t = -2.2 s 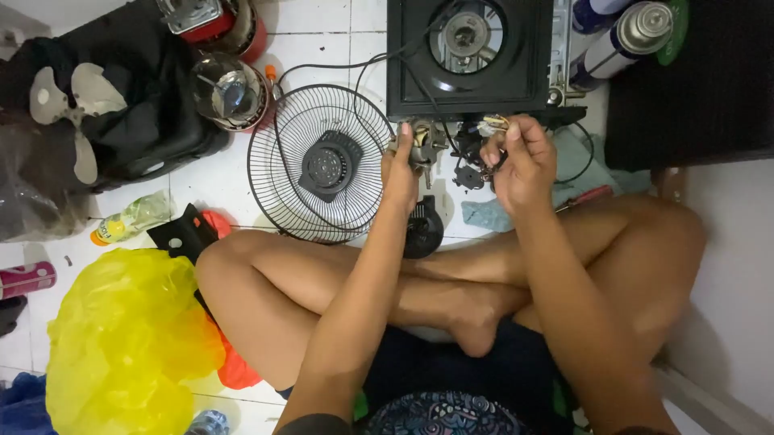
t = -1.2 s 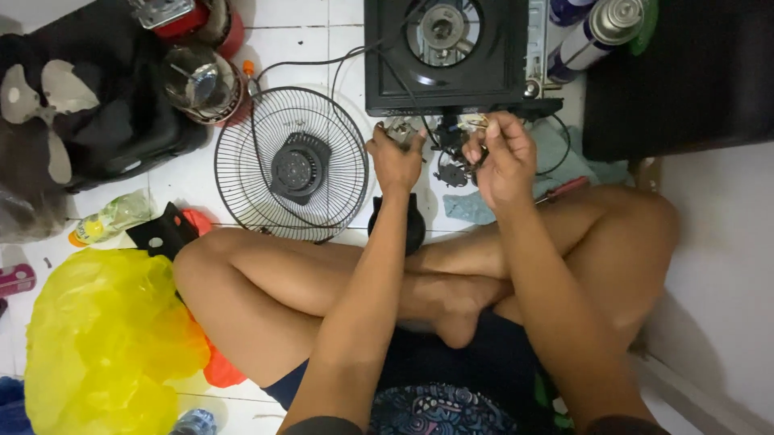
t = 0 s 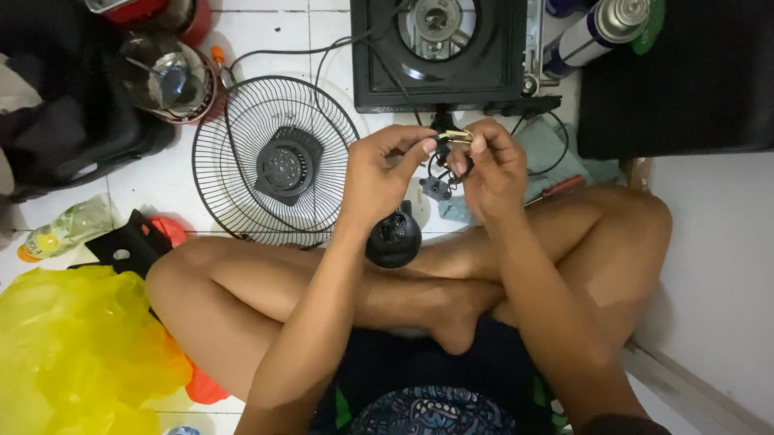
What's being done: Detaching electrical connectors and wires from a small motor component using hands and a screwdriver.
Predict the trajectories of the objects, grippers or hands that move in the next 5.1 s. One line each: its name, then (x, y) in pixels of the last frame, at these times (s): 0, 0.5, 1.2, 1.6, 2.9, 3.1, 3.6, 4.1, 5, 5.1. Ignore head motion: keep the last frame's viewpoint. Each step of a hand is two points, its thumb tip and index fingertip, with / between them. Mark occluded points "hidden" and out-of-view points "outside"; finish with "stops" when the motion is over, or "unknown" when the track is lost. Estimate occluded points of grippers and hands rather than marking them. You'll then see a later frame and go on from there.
wire bundle with yellow and blue connectors: (453, 137) (446, 138) (456, 138) (453, 139) (441, 139) (438, 137) (432, 128) (457, 126) (466, 140) (465, 138)
left hand: (429, 144)/(432, 133) (418, 136)/(428, 129) (453, 155)/(435, 107) (458, 161)/(429, 104) (441, 165)/(435, 125) (427, 147)/(424, 133) (417, 132)/(415, 117) (390, 174)/(390, 156) (404, 197)/(391, 169) (410, 190)/(398, 163)
right hand: (478, 137)/(471, 142) (470, 140)/(463, 145) (482, 142)/(468, 146) (484, 143)/(471, 148) (470, 156)/(461, 150) (465, 155)/(446, 153) (443, 170)/(448, 137) (469, 159)/(472, 142) (474, 172)/(478, 160) (474, 169)/(480, 155)

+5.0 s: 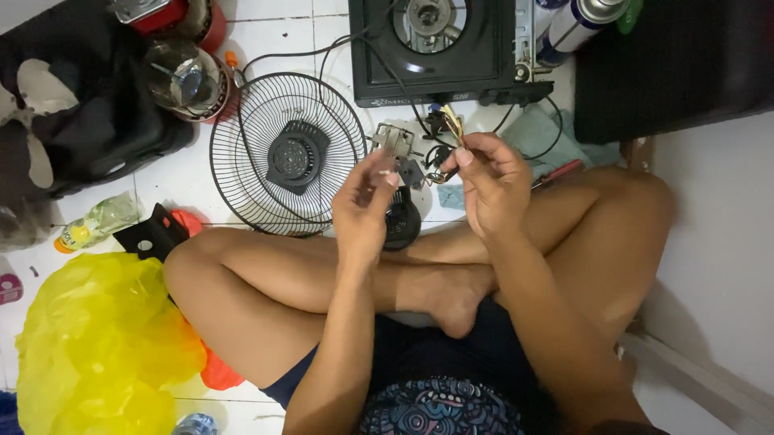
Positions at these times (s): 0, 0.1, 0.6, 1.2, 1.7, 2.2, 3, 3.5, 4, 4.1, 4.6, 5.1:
wire bundle with yellow and blue connectors: (452, 123) (451, 122) (426, 114) (344, 64) (361, 101) (364, 108) (368, 113) (376, 114) (373, 116) (373, 115) (373, 112) (380, 115)
left hand: (394, 179)/(383, 154) (397, 170)/(386, 145) (445, 133)/(447, 119) (375, 92)/(377, 89) (388, 126)/(391, 115) (391, 131)/(393, 118) (392, 133)/(395, 121) (398, 137)/(401, 129) stops
right hand: (461, 154)/(465, 143) (461, 151)/(467, 138) (444, 150)/(451, 133) (474, 186)/(473, 178) (446, 188)/(448, 185) (441, 184)/(440, 183) (483, 159)/(485, 159) (480, 157)/(477, 157) (475, 159)/(475, 160) (474, 159)/(476, 160) (493, 151)/(492, 156) (478, 177)/(469, 164)

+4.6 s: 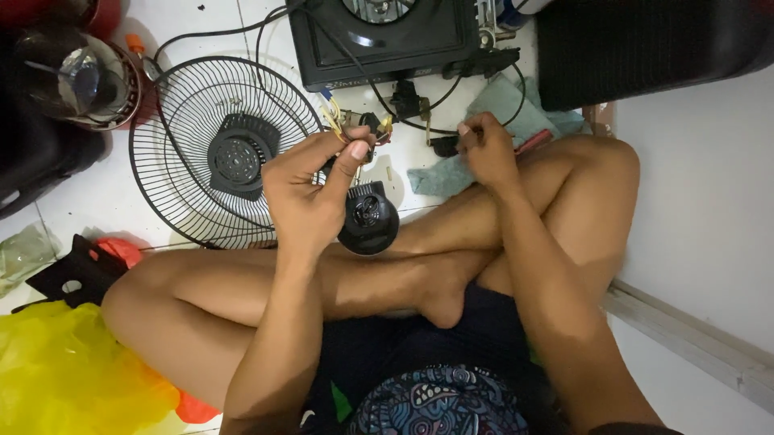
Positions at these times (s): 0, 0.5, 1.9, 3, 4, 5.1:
wire bundle with yellow and blue connectors: (334, 117) (343, 120) (446, 189) (406, 155) (456, 169) (454, 174)
black fan neck bracket with cream link arm: (409, 101) (409, 101) (485, 120) (512, 107) (504, 100) (523, 103)
left hand: (364, 140)/(370, 131) (369, 143)/(374, 134) (438, 216)/(447, 202) (405, 189)/(414, 171) (442, 192)/(457, 180) (470, 214)/(455, 173)
right hand: (466, 125)/(464, 131) (452, 155)/(440, 141) (491, 229)/(474, 191) (507, 219)/(495, 185) (482, 218)/(479, 170) (482, 220)/(478, 182)

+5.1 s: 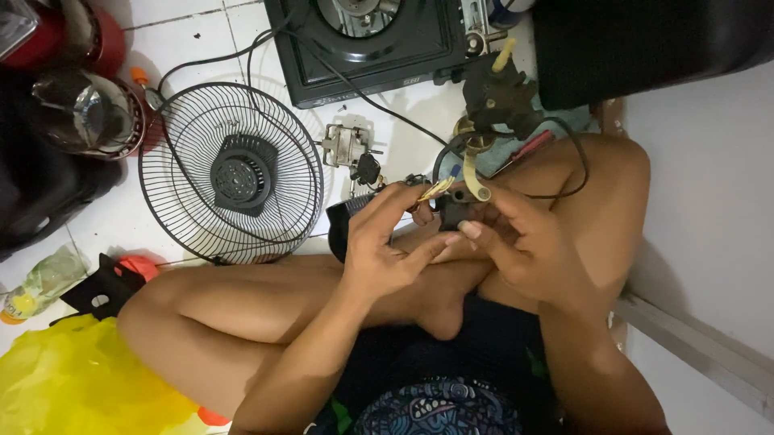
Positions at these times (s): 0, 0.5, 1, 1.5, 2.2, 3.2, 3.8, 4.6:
wire bundle with yellow and blue connectors: (434, 191) (431, 191) (440, 204) (439, 213) (430, 196) (415, 188) (411, 191) (322, 166)
black fan neck bracket with cream link arm: (487, 124) (485, 128) (498, 137) (503, 143) (486, 136) (462, 131) (463, 133) (377, 95)
left hand: (453, 231)/(435, 191) (454, 236)/(432, 190) (449, 241)/(442, 199) (449, 246)/(443, 215) (444, 237)/(440, 203) (425, 243)/(424, 201) (418, 247)/(419, 207) (345, 229)/(344, 179)
right hand: (471, 233)/(466, 195) (468, 240)/(461, 200) (456, 245)/(461, 213) (458, 244)/(474, 204) (463, 237)/(472, 224) (479, 226)/(474, 213) (463, 226)/(466, 222) (486, 194)/(487, 180)

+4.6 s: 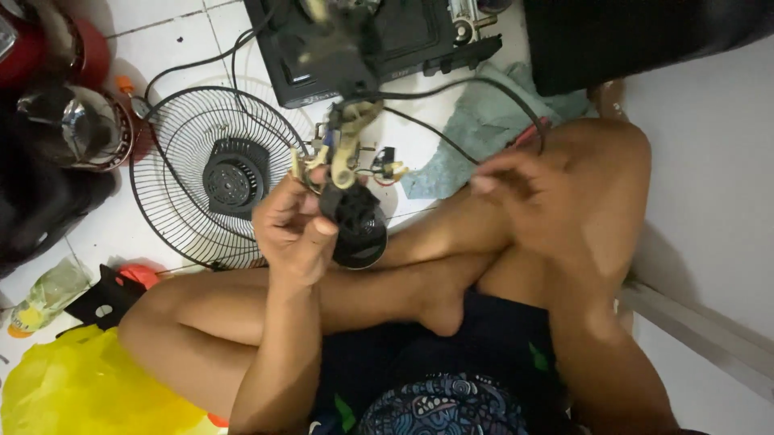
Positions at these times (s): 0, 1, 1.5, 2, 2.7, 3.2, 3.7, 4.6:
wire bundle with yellow and blue connectors: (302, 166) (309, 145) (337, 156) (371, 166) (380, 166) (392, 172) (395, 174) (392, 167)
black fan neck bracket with cream link arm: (353, 91) (350, 72) (377, 82) (419, 101) (423, 106) (439, 112) (441, 114) (434, 108)
left hand: (328, 228)/(327, 178) (332, 215)/(326, 166) (355, 216)/(354, 169) (387, 227)/(386, 177) (400, 226)/(396, 180) (409, 227)/(408, 183) (412, 230)/(411, 187) (408, 221)/(407, 181)
right hand: (475, 185)/(475, 171) (376, 157)/(377, 151) (416, 186)/(418, 179) (425, 199)/(426, 195) (423, 198)/(435, 190) (435, 213)/(448, 204) (438, 207)/(449, 198) (439, 191)/(442, 195)

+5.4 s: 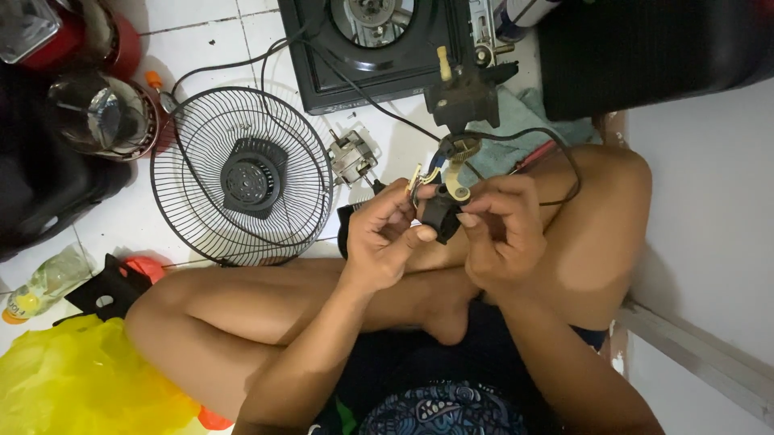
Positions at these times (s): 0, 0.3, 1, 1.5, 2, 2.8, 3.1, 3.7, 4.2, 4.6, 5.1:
black fan neck bracket with cream link arm: (461, 124) (461, 125) (459, 124) (454, 123) (453, 124) (460, 123) (464, 130) (462, 127) (461, 129) (459, 128) (474, 138)
right hand: (461, 205)/(466, 208) (465, 202)/(466, 206) (461, 207)/(466, 214) (465, 201)/(466, 206) (466, 222)/(465, 208) (463, 216)/(469, 210) (469, 211)/(471, 213) (462, 217)/(472, 218) (451, 224)/(465, 214) stops

